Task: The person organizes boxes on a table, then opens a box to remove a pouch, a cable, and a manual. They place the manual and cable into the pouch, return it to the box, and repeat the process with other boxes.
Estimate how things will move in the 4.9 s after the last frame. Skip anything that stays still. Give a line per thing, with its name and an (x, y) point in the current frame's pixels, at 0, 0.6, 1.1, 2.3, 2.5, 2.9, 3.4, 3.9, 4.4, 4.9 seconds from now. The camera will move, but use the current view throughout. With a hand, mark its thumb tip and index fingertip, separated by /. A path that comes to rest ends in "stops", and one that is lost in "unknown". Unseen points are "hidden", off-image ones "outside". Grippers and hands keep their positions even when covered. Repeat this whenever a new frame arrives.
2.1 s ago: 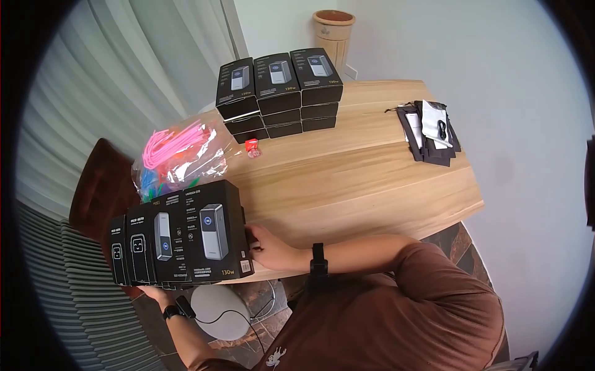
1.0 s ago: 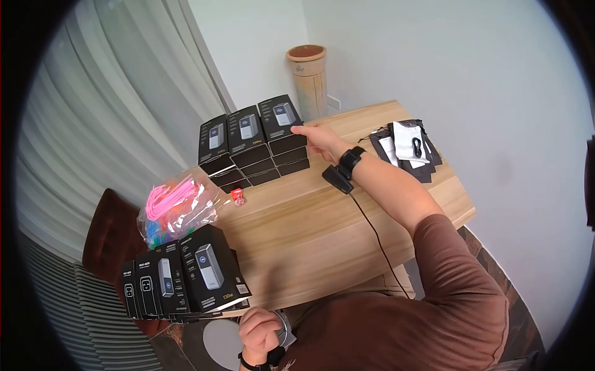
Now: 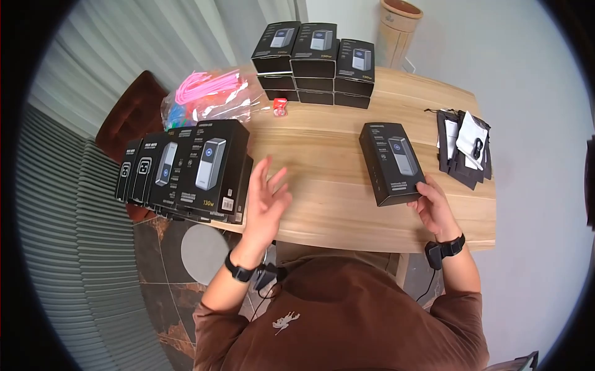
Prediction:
black printed box sleeve: (392, 163) (379, 182) (370, 185) (361, 187) (380, 163) (396, 142) stops
black inner box with smiley logo: hidden hidden hidden (326, 202) (326, 191) (316, 183) (327, 193) stops
left hand: (285, 196)/(265, 158) (325, 207)/(327, 199) (334, 221)/(329, 210) (327, 230)/(306, 175) (315, 228)/(288, 177) (305, 223)/(275, 180) (305, 224)/(291, 177) (291, 197)/(278, 167) (300, 214)/(304, 193) (292, 213)/(290, 169)
right hand: (419, 183)/(410, 174) (393, 211)/(398, 189) (404, 169)/(411, 156) (389, 176)/(391, 174) (410, 147)/(408, 147) (426, 129)/(423, 129) (392, 176)/(389, 162) (362, 216)/(361, 189) (352, 226)/(356, 212) (355, 188)/(364, 169)

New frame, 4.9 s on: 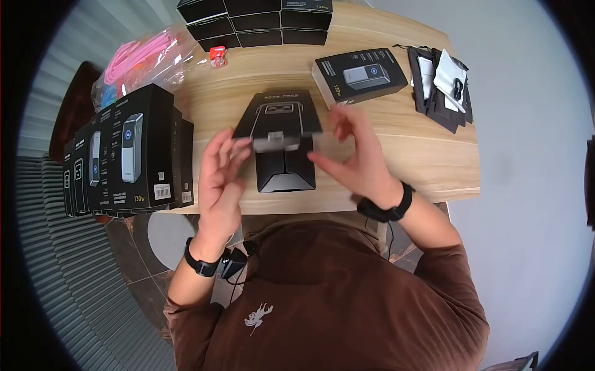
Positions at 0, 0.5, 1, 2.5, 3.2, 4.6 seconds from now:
black inner box with smiley logo: (284, 148) (290, 158) (286, 160) (289, 148) (296, 155) (296, 155)
dark gray fabric pouch: hidden hidden (282, 159) (287, 162) (355, 154) (354, 176)
left hand: (242, 185)/(228, 128) (281, 169)/(269, 129) (244, 168)/(255, 141) (293, 186)/(288, 154) (290, 179)/(288, 163) (314, 182)/(330, 192)
right hand: (320, 141)/(329, 113) (319, 70)/(323, 61) (290, 182)/(294, 175) (306, 190)/(301, 181) (405, 186)/(389, 127) (381, 144)/(384, 135)

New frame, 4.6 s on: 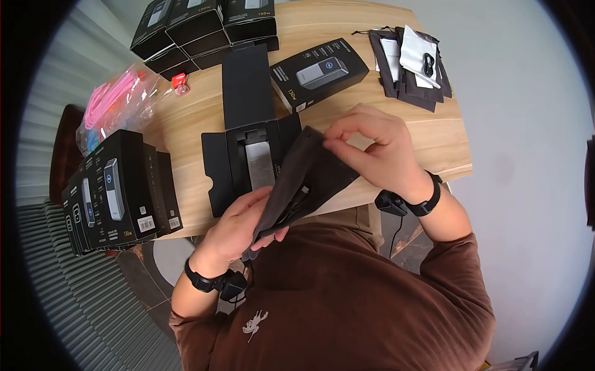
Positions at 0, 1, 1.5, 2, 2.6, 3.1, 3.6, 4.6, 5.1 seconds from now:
dark gray fabric pouch: (302, 185) (297, 183) (282, 163) (412, 161) (435, 151) (439, 151) (442, 146) stops
coiled black cable: (296, 202) (291, 212) (388, 148) (425, 141) (452, 136) (446, 133) stops
white paper manual: (260, 165) (260, 165) (260, 165) (260, 165) (260, 165) (260, 165) (269, 175) (268, 180) (254, 201)
left hand: (272, 196)/(292, 202) (284, 196)/(305, 208) (288, 205)/(291, 157) (385, 241)/(409, 181) (255, 200)/(256, 182) (264, 200)/(259, 162) (263, 193)/(263, 147) (256, 196)/(258, 169) (250, 203)/(249, 195)
right hand: (332, 145)/(331, 136) (325, 205)/(309, 195) (406, 167)/(394, 149) (446, 164)/(438, 133) (455, 138)/(463, 124) (440, 133)/(446, 120) (404, 146)/(404, 132) (394, 154)/(392, 149) (389, 171)/(389, 166)

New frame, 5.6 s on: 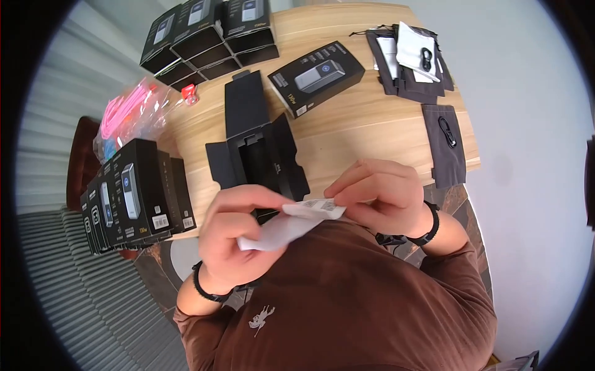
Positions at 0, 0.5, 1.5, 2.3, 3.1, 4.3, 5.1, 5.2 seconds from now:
dark gray fabric pouch: (444, 144) (444, 144) (444, 144) (444, 144) (445, 145) (460, 128) stops
coiled black cable: (447, 132) (447, 132) (447, 132) (446, 141) (436, 141) (459, 125) stops
white paper manual: (281, 229) (344, 178) (449, 141) (444, 144) (448, 141) (461, 126) stops
small white folded leaflet: (316, 209) (425, 169) (474, 143) (456, 142) hidden hidden hidden hidden
left hand: (291, 223)/(259, 231) (330, 169)/(310, 146) (447, 136)/(440, 122) (431, 144)/(435, 123) (434, 148)/(440, 123) (412, 194)/(422, 193) (232, 231)/(227, 227) (255, 237)/(250, 233)
right hand: (340, 204)/(341, 200) (432, 181)/(437, 177) (474, 151)/(475, 151) (464, 153)/(462, 148) (456, 147)/(465, 136) (466, 129)/(471, 123) (420, 135)/(415, 137) (365, 149)/(359, 146)

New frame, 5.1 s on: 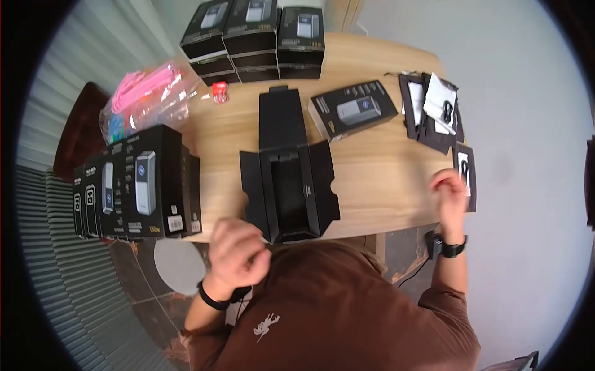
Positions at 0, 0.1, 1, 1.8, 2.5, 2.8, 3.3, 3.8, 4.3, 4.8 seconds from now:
black inner box with smiley logo: (289, 192) (289, 192) (276, 191) (267, 193) (269, 193) (269, 192) (271, 190) (269, 195) (249, 229) (62, 206)
left hand: (264, 247)/(261, 244) (283, 256)/(281, 251) (277, 244)/(271, 210) (272, 246)/(270, 226) (259, 237)/(252, 209) (259, 241)/(251, 214) (260, 239)/(259, 233) (272, 249)/(250, 233) (247, 283)/(230, 259) (71, 239)/(57, 229)
right hand: (438, 181)/(434, 183) (391, 187)/(387, 184) (298, 211)/(293, 207) (288, 154)/(274, 140) (292, 240)/(270, 227) (281, 242)/(270, 228) (283, 241)/(273, 233) (285, 246)/(276, 239) (356, 184)/(355, 180) (363, 120)/(371, 97)

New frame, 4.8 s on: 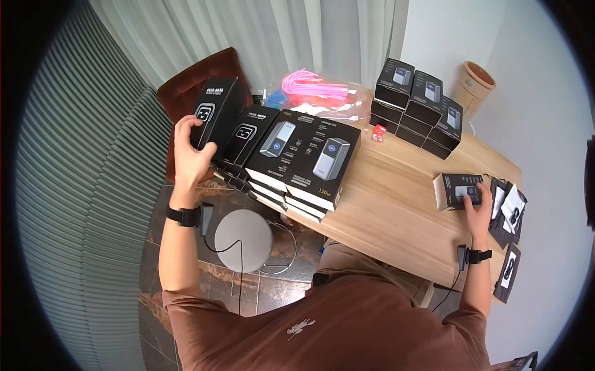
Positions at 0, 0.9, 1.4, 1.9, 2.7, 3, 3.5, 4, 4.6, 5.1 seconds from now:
black printed box sleeve: (459, 191) (465, 193) (381, 139) (282, 135) (287, 131) stops
black printed product box: (448, 122) (448, 122) (448, 122) (448, 122) (450, 121) (449, 121) (457, 136) (448, 215) (427, 221) (423, 225)
left hand: (207, 145)/(199, 125) (203, 141)/(197, 123) (203, 139)/(195, 132) (247, 207)/(249, 214) (388, 273)/(390, 280) (401, 272)/(415, 272) (426, 243)/(433, 240) (411, 232)/(418, 232) (398, 253)/(406, 209) (391, 260)/(392, 210)
right hand: (468, 198)/(478, 184) (492, 189)/(490, 182) (414, 95)/(404, 87) (304, 96)/(301, 96) (455, 135)/(462, 142) (456, 137)/(453, 142) (467, 150)/(465, 152) (460, 241)/(460, 225) (446, 238)/(450, 227) (447, 225)/(449, 219)

